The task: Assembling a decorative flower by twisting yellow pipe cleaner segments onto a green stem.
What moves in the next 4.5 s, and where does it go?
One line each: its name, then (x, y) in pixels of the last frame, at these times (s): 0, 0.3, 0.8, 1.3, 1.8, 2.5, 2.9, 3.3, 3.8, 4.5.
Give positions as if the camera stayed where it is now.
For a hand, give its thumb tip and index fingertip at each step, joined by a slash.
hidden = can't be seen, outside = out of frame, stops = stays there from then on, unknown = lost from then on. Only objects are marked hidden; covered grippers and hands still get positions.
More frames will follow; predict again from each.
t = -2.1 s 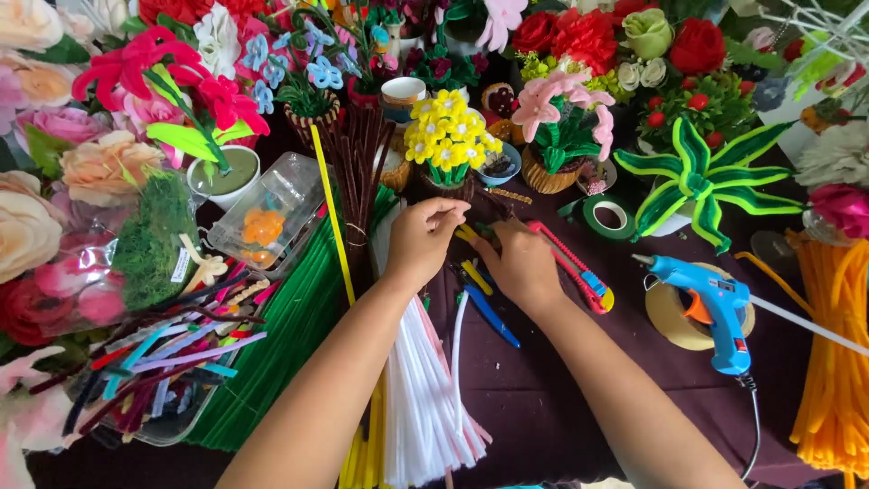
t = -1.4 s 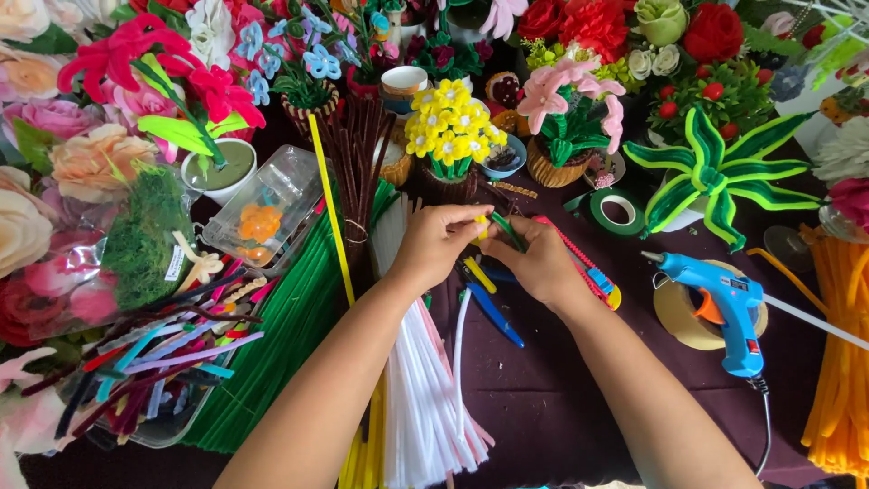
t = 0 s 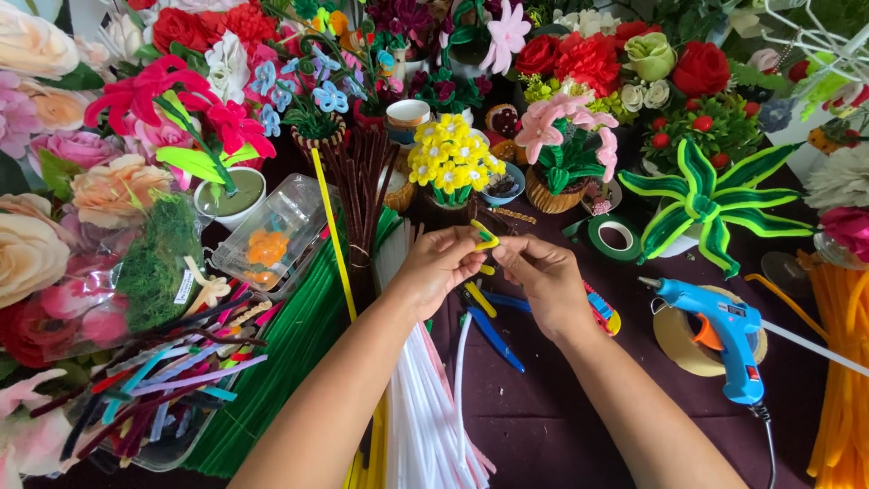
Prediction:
short yellow pipe cleaner segment: (486, 239) (508, 228) (500, 235) (500, 243) (497, 245) (506, 233) (507, 232) (515, 228) (496, 243) (493, 245)
short yellow pipe cleaner segment: (486, 270) (486, 270) (486, 254) (486, 237) (489, 236) (503, 235) (504, 235) hidden hidden hidden
short yellow pipe cleaner segment: (481, 299) (481, 299) (481, 299) (481, 299) (481, 299) (481, 299) (483, 298) (475, 264) (484, 237) (479, 234)
short green pipe cleaner stem: (486, 236) (509, 221) (499, 230) (497, 236) (493, 236) (503, 223) (506, 222) (515, 219) hidden hidden
left hand: (480, 238)/(486, 237) (477, 254)/(485, 250) (477, 267)/(473, 261) (483, 241)/(482, 224) (485, 246)/(486, 225) (487, 243)/(477, 218) (496, 317)/(489, 311) (489, 248)/(487, 245) (480, 238)/(486, 212) (472, 234)/(474, 214)
right hand: (495, 248)/(489, 239) (518, 235)/(515, 233) (508, 241)/(505, 234) (512, 241)/(508, 239) (510, 241)/(502, 245) (517, 233)/(514, 238) (519, 233)/(516, 238) (526, 230)/(524, 234) (509, 239)/(505, 242) (506, 242)/(504, 242)

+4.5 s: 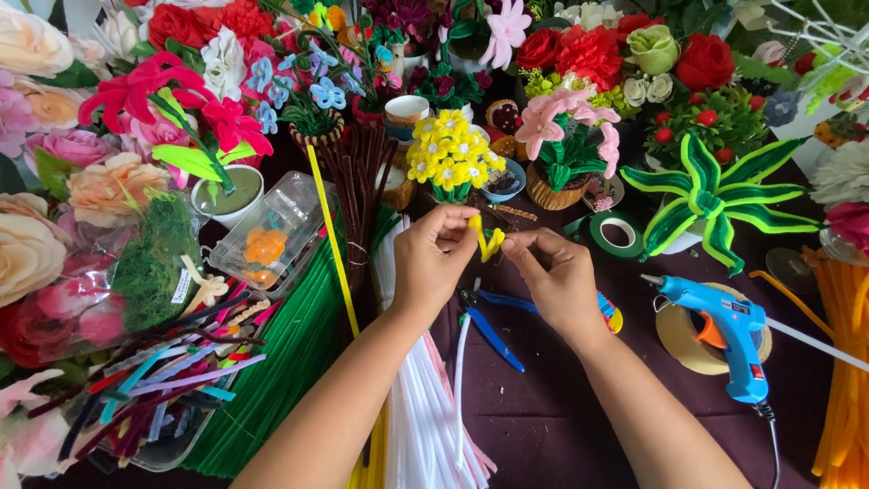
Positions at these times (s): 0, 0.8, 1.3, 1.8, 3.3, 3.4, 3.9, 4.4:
short yellow pipe cleaner segment: (493, 243) (498, 241) (496, 239) (496, 230) (471, 263) (467, 261) (492, 256) (482, 253)
left hand: (471, 232)/(473, 212) (498, 246)/(502, 228) (513, 246)/(505, 216) (500, 241)/(499, 230) (485, 267)/(487, 265) (493, 268)/(491, 266) (491, 264)/(494, 251) (506, 257)/(503, 260)
right hand: (506, 240)/(504, 240) (510, 237)/(507, 243) (508, 241)/(500, 246) (511, 247)/(512, 228) (501, 263)/(490, 258) (499, 262)/(491, 262) (507, 247)/(494, 250) (512, 247)/(500, 247)

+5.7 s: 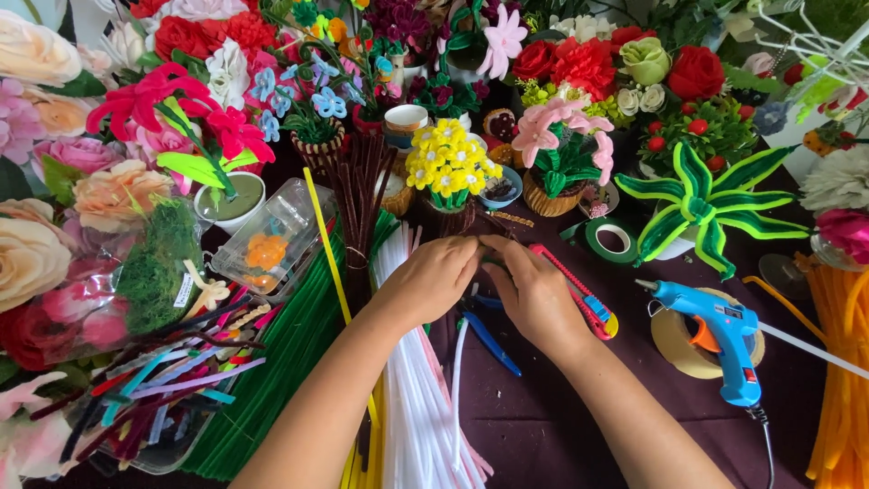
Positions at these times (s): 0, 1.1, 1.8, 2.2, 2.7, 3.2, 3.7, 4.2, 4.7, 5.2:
short green pipe cleaner stem: hidden hidden (488, 250) (503, 267) (499, 244) (504, 254) (523, 297) (536, 234) (503, 256) (503, 270)
left hand: (468, 255)/(483, 258) (484, 260)/(481, 269) (470, 254)/(460, 266) (486, 271)/(481, 281) (484, 247)/(484, 270) (472, 250)/(478, 273) (489, 266)/(481, 287) (500, 256)/(498, 282) (487, 258)/(486, 286) (495, 269)/(489, 296)
right hand: (486, 265)/(482, 236) (499, 257)/(490, 251) (504, 253)/(504, 250) (517, 258)/(509, 253) (512, 253)/(506, 246) (512, 244)/(502, 245) (504, 265)/(499, 262) (512, 257)/(512, 259) (515, 252)/(509, 241) (506, 265)/(511, 270)

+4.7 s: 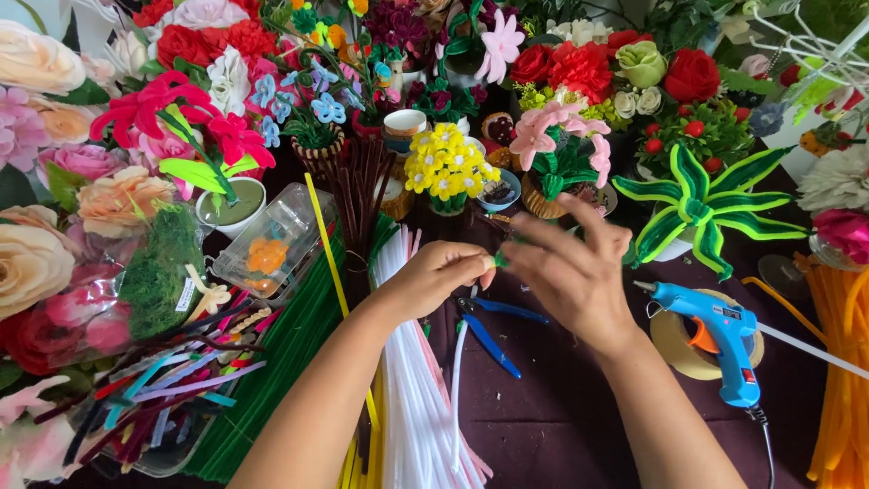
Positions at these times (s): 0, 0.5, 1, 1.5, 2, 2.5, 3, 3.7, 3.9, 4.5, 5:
short yellow pipe cleaner segment: hidden hidden hidden hidden hidden hidden hidden hidden hidden (480, 224) (467, 209)
short green pipe cleaner stem: (501, 259) (501, 273) (500, 264) (498, 256) (492, 255) (497, 267) (497, 262) (519, 260) (530, 268) (506, 258) (488, 250)
left hand: (485, 262)/(484, 289) (493, 272)/(487, 299) (502, 266)/(492, 278) (493, 258)/(484, 290) (483, 252)/(483, 282) (490, 262)/(489, 294) (482, 262)/(485, 292) (482, 258)/(468, 291) (482, 253)/(479, 269) (511, 243)/(514, 243) (490, 230)/(494, 238)
right hand: (513, 255)/(506, 244) (504, 268)/(509, 273) (509, 261)/(507, 269) (519, 253)/(509, 255) (510, 258)/(504, 257) (516, 262)/(506, 268) (511, 259)/(504, 260) (495, 260)/(506, 259) (499, 253)/(502, 258) (502, 241)/(492, 263) (487, 263)/(482, 259)

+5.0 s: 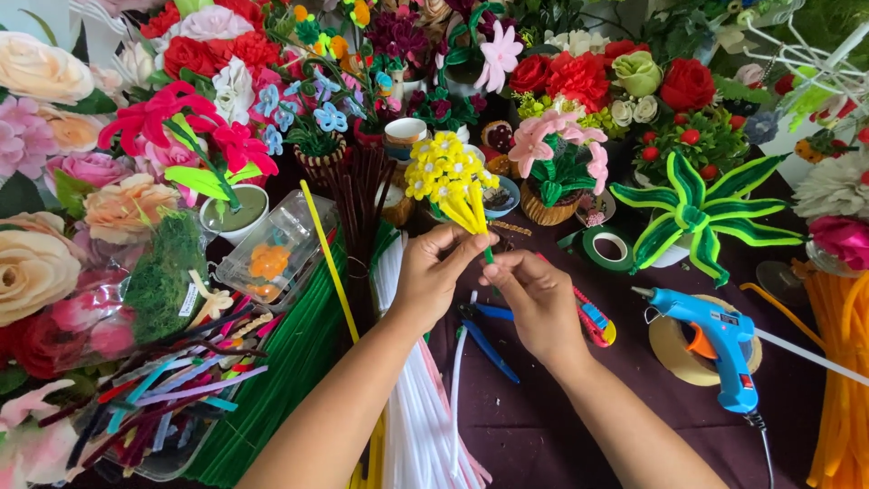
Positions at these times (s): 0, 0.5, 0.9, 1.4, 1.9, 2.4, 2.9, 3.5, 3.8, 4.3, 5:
short yellow pipe cleaner segment: (468, 215) (467, 210) (509, 247) (507, 250) (503, 252) (504, 246) (514, 255) (505, 247) (505, 245) (500, 242) (506, 250)
left hand: (490, 235)/(495, 243) (491, 237)/(488, 249) (505, 265)/(491, 269) (505, 266)/(493, 267) (503, 266)/(492, 265) (499, 258)/(488, 261) (512, 272)/(502, 271) (497, 262)/(488, 265) (494, 258)/(485, 259) (497, 260)/(488, 264) (496, 262)/(493, 260)
right hand: (488, 268)/(483, 264) (487, 260)/(482, 254) (519, 247)/(513, 243) (534, 240)/(529, 247) (515, 255)/(513, 251) (520, 259)/(519, 240) (526, 263)/(527, 255) (515, 259)/(513, 260) (516, 254)/(516, 257) (520, 255)/(505, 252) (498, 263)/(509, 257)

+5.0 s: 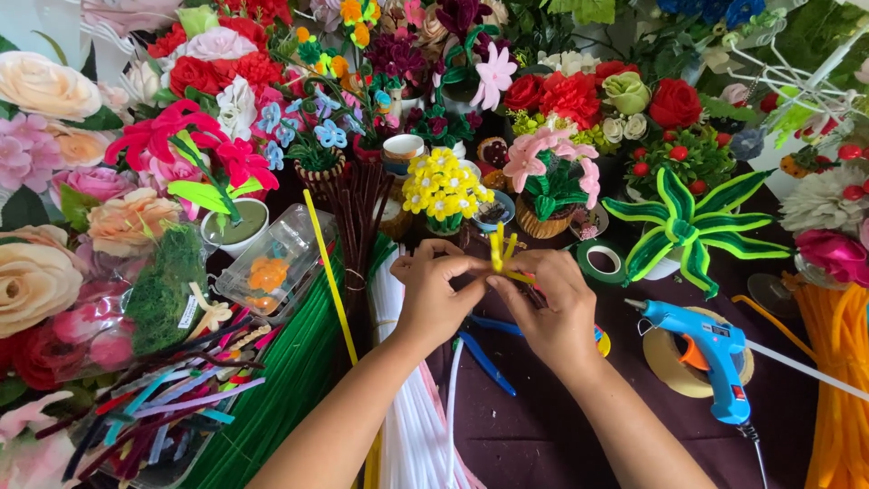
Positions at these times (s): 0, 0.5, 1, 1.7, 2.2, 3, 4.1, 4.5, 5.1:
short yellow pipe cleaner segment: (500, 261) (497, 261) (488, 254) (487, 270) (475, 252) (471, 248) (466, 250) (481, 248) (464, 238)
left hand: (490, 272)/(487, 270) (491, 271)/(490, 275) (476, 258)/(479, 253) (495, 274)/(495, 267) (480, 252)/(479, 252) (477, 249)/(473, 246) (470, 250)/(470, 248) (485, 250)/(483, 245) (467, 238)/(464, 235)
right hand: (492, 274)/(502, 267) (504, 273)/(514, 289) (510, 263)/(512, 252) (501, 268)/(504, 275) (489, 277)/(488, 273) (463, 299)/(460, 300) (466, 278)/(460, 323) (531, 251)/(521, 229) (479, 285)/(481, 289)

